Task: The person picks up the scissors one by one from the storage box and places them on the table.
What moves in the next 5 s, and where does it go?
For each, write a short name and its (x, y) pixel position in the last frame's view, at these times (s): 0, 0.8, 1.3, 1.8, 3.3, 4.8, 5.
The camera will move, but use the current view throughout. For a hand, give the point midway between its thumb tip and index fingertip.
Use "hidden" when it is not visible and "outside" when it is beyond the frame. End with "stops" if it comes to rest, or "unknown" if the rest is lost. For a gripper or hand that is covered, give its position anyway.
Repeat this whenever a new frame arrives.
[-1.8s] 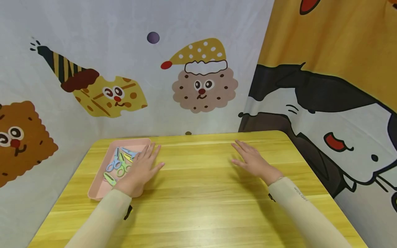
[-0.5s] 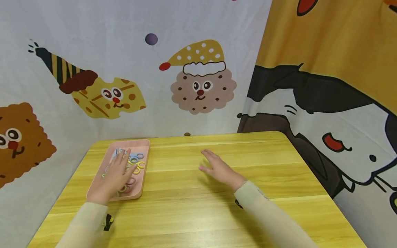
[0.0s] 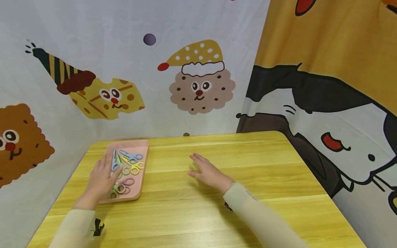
pink plastic tray: (119, 170) (119, 170) (119, 170) (119, 170) (120, 171) (131, 170) (132, 170)
left hand: (115, 160) (96, 171) (93, 176) (91, 180) (91, 182) (104, 182) (105, 182)
right hand: (190, 164) (172, 167) (159, 172) (144, 178) (141, 183) (154, 180) (155, 180)

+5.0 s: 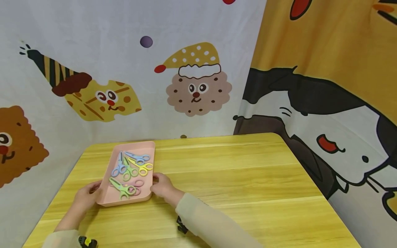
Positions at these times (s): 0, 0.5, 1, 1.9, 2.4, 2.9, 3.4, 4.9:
pink plastic tray: (128, 173) (134, 172) (141, 171) (151, 169) (156, 169) (163, 169) (169, 168) (186, 167)
left hand: (101, 185) (108, 184) (115, 184) (126, 182) (132, 182) (139, 181) (145, 180) (164, 178)
right hand: (152, 183) (158, 182) (164, 182) (175, 181) (181, 181) (187, 181) (193, 180) (211, 180)

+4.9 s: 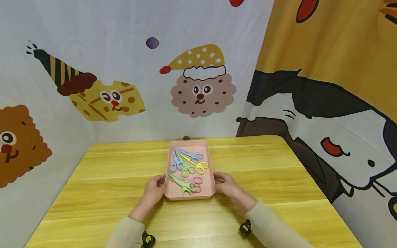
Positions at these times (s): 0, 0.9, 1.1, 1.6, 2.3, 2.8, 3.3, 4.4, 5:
left hand: (167, 180) (174, 179) (174, 179) (174, 180) (174, 171) stops
right hand: (214, 182) (220, 181) (220, 181) (221, 181) (220, 182) (220, 179) (216, 162) (194, 151) (194, 154)

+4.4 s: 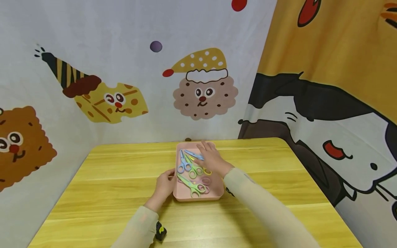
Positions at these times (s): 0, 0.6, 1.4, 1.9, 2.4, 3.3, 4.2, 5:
blue scissors: (196, 156) (196, 156) (197, 156) (197, 156) (198, 156) (198, 152) (209, 149) (219, 148)
right hand: (196, 152) (196, 156) (199, 158) (200, 160) (201, 160) (202, 156) (213, 153) (223, 153)

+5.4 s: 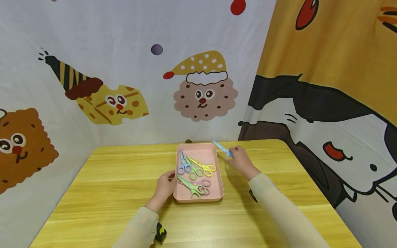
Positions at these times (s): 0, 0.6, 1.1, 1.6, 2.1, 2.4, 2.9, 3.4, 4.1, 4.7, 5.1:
blue scissors: (226, 151) (230, 154) (230, 155) (230, 157) stops
right hand: (229, 155) (233, 158) (235, 160) (234, 162) (233, 164) (232, 164) (233, 165) (232, 166) (232, 166) (231, 163) (227, 155)

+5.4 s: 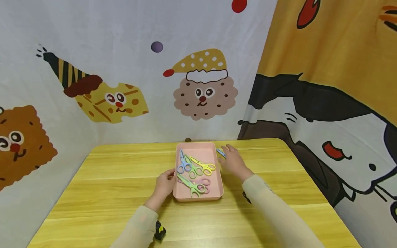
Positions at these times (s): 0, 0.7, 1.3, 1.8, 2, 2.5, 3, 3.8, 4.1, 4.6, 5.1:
right hand: (221, 153) (207, 161) (198, 172) (193, 181) (191, 184) (189, 187) (190, 188) (196, 188) stops

